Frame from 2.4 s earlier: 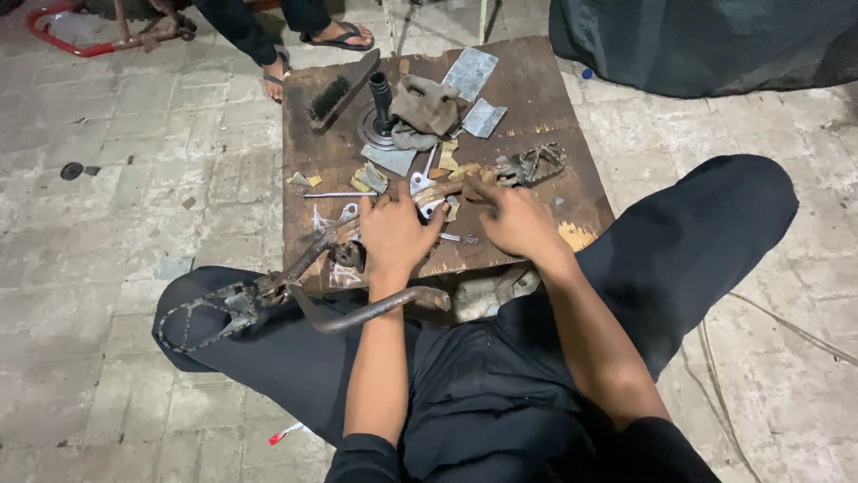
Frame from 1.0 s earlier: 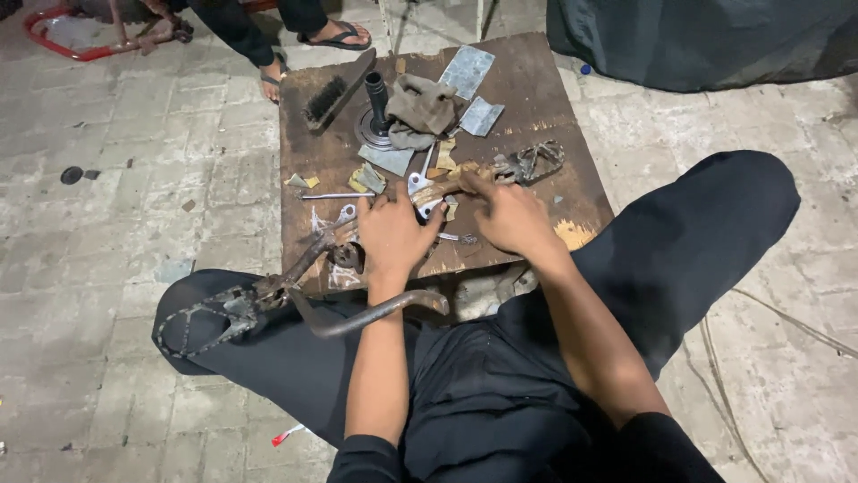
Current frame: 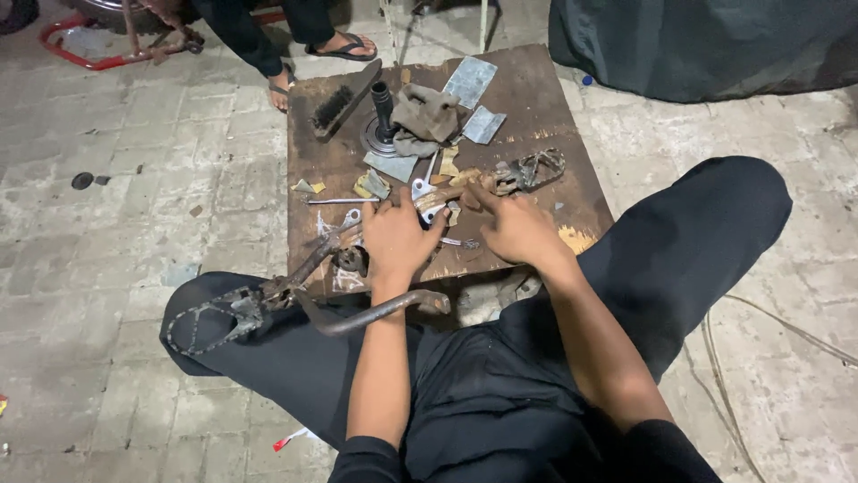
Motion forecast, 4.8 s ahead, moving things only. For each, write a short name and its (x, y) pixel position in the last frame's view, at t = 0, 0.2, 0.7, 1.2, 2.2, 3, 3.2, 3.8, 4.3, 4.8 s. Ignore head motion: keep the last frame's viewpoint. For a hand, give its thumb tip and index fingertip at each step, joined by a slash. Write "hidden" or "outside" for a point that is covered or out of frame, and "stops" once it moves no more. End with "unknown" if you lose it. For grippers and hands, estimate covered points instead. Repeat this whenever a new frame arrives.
small worn piece of sandpaper: (471, 186) (467, 182) (466, 180) (472, 191) (452, 187) (464, 189) (456, 195) (462, 188) (471, 184) (472, 184)
left hand: (443, 211)/(406, 192) (443, 211)/(407, 192) (445, 211)/(407, 195) (447, 211)/(408, 196) (448, 215)/(411, 209) (447, 214)/(410, 206) stops

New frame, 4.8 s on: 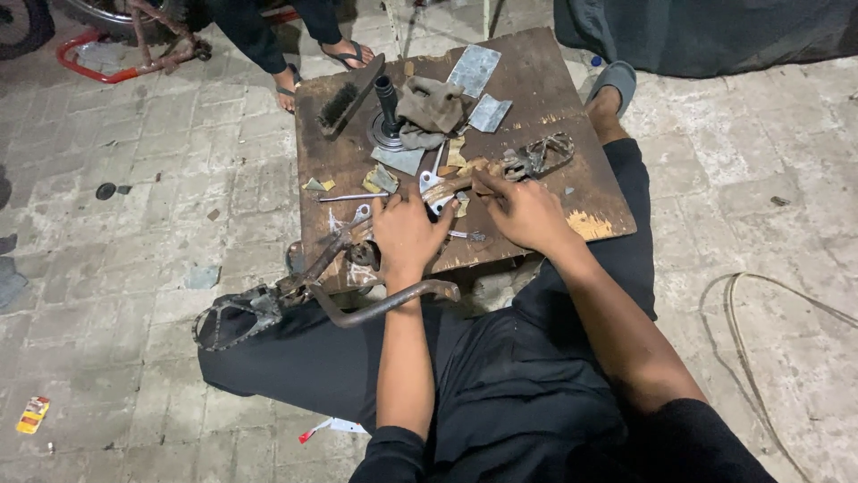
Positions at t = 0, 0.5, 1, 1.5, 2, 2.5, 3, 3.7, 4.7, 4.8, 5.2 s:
small worn piece of sandpaper: (479, 176) (480, 175) (480, 175) (482, 176) (483, 177) (458, 181) (466, 178) (482, 176) stops
right hand: (491, 204)/(483, 181) (492, 204)/(482, 182) (496, 206)/(483, 182) (497, 200)/(485, 194) (499, 197)/(493, 196) (486, 197)/(485, 203) (491, 199)/(479, 193) (496, 202)/(484, 180) stops

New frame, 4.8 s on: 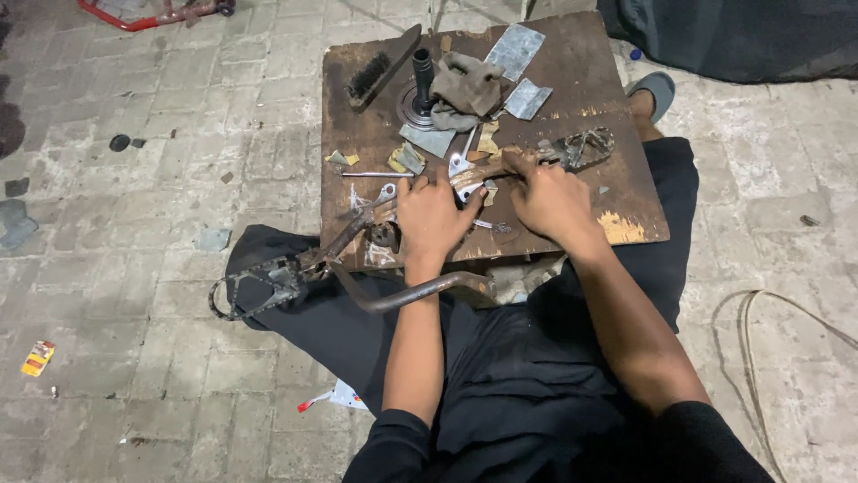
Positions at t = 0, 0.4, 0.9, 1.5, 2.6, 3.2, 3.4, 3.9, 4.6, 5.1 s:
small worn piece of sandpaper: (508, 158) (511, 164) (509, 160) (508, 169) (483, 166) (487, 173) (485, 167) (494, 172) (493, 175) (504, 169)
right hand: (519, 192)/(509, 163) (526, 196)/(512, 168) (521, 196)/(512, 167) (519, 203)/(511, 173) (498, 202)/(482, 173) (505, 206)/(487, 178) (503, 201)/(488, 178) (506, 202)/(503, 184) (513, 204)/(501, 173) (520, 206)/(506, 179)

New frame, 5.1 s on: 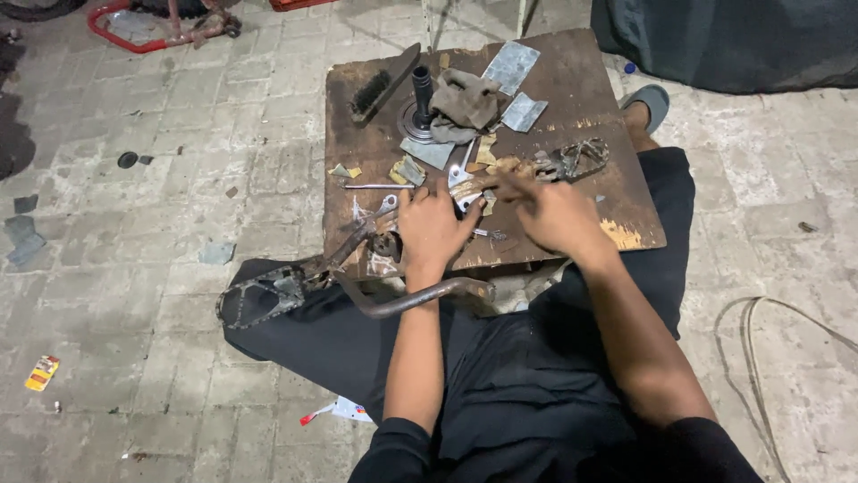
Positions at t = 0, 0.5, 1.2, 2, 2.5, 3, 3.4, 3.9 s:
small worn piece of sandpaper: (503, 177) (509, 171) (504, 173) (498, 170) (481, 170) (495, 168) (490, 176) (491, 183)
right hand: (518, 214)/(505, 187) (519, 208)/(508, 180) (510, 192)/(504, 180) (496, 179)/(500, 174) (490, 175)/(495, 173) (493, 178)/(499, 171) (492, 188)/(490, 174) (494, 191)/(495, 183)

